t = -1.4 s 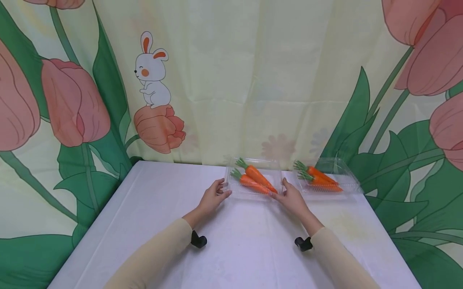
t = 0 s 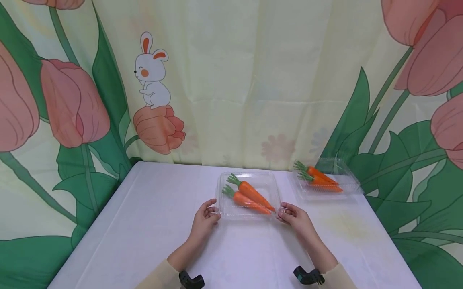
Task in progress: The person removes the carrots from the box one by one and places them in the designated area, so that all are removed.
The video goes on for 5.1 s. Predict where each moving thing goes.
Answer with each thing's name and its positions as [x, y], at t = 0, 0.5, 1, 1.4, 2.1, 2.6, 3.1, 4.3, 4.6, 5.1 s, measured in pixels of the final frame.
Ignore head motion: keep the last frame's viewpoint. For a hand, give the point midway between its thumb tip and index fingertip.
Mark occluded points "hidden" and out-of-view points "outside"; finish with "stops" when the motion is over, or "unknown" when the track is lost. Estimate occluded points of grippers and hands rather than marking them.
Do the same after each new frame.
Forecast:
orange toy carrot: [253, 193] [255, 197] [255, 197] [255, 198] [255, 198] [255, 199] [254, 199] [253, 206] stops
orange toy carrot: [248, 202] [249, 207] [249, 207] [249, 207] [249, 207] [249, 208] [249, 207] [248, 216] stops
left hand: [220, 209] [221, 214] [219, 215] [220, 216] [221, 218] [217, 209] [218, 200] stops
right hand: [282, 209] [286, 217] [285, 219] [286, 220] [287, 220] [287, 220] [286, 221] [295, 186] [294, 169] [292, 163]

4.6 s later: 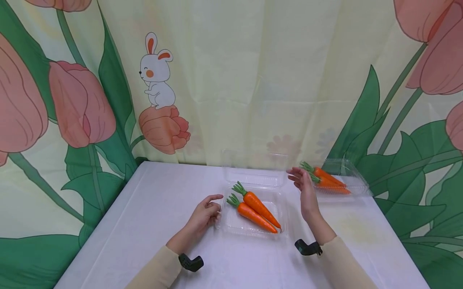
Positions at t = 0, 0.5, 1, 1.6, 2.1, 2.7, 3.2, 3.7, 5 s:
left hand: [223, 202] [223, 203] [221, 205] [221, 208] [221, 211] stops
right hand: [300, 170] [298, 164] [297, 166] [297, 171] [296, 177] [294, 180] [295, 180] [292, 183] [259, 206]

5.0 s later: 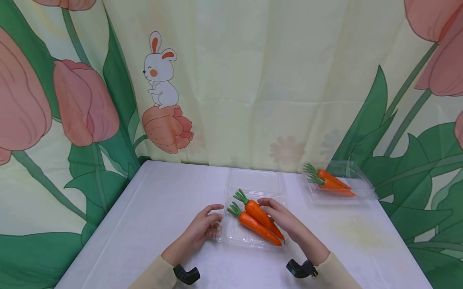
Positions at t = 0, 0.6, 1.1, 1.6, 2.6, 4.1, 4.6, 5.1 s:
orange toy carrot: [261, 216] [260, 215] [260, 215] [261, 211] [266, 203] [292, 216] [305, 227] [315, 233]
right hand: [261, 207] [258, 211] [259, 213] [260, 209] [267, 198] [294, 202] [308, 211] [316, 218]

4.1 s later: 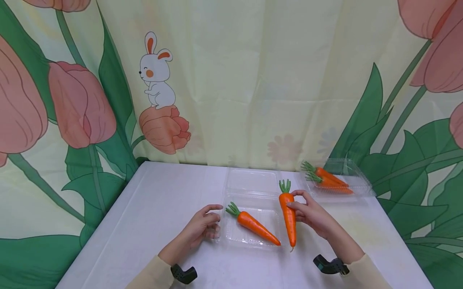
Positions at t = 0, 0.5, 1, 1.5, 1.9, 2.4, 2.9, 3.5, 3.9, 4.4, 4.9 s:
orange toy carrot: [289, 214] [302, 225] [312, 231] [315, 231] [313, 232] [314, 234] stops
right hand: [292, 200] [306, 209] [314, 216] [318, 218] [317, 219] [316, 218] [319, 211] [301, 198] [286, 195] [267, 206] [253, 214]

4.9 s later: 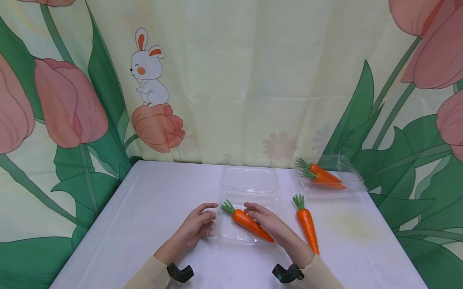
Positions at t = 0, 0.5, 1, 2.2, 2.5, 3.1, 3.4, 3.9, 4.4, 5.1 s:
orange toy carrot: [249, 223] [247, 221] [245, 219] [256, 208] [259, 206] [263, 202] [266, 202] [276, 209] [290, 220] [314, 227]
right hand: [248, 211] [238, 213] [236, 214] [256, 196] [262, 195] [270, 191] [272, 190] [282, 196] [294, 204] [317, 208]

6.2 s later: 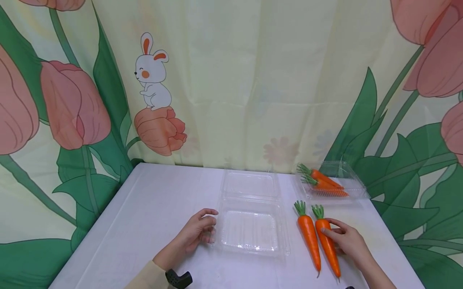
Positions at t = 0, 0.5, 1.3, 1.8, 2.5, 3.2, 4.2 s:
clear plastic clamshell box: [250, 215] [250, 215] [250, 215] [250, 215] [250, 215] [250, 214] [241, 212]
closed clear box of carrots: [333, 182] [333, 182] [333, 182] [333, 182] [333, 182] [331, 182] [321, 180]
left hand: [218, 218] [218, 218] [219, 218] [215, 211] [266, 210] [296, 239] [283, 238]
right hand: [327, 225] [325, 226] [328, 224] [337, 219] [347, 194] [343, 186] [334, 190]

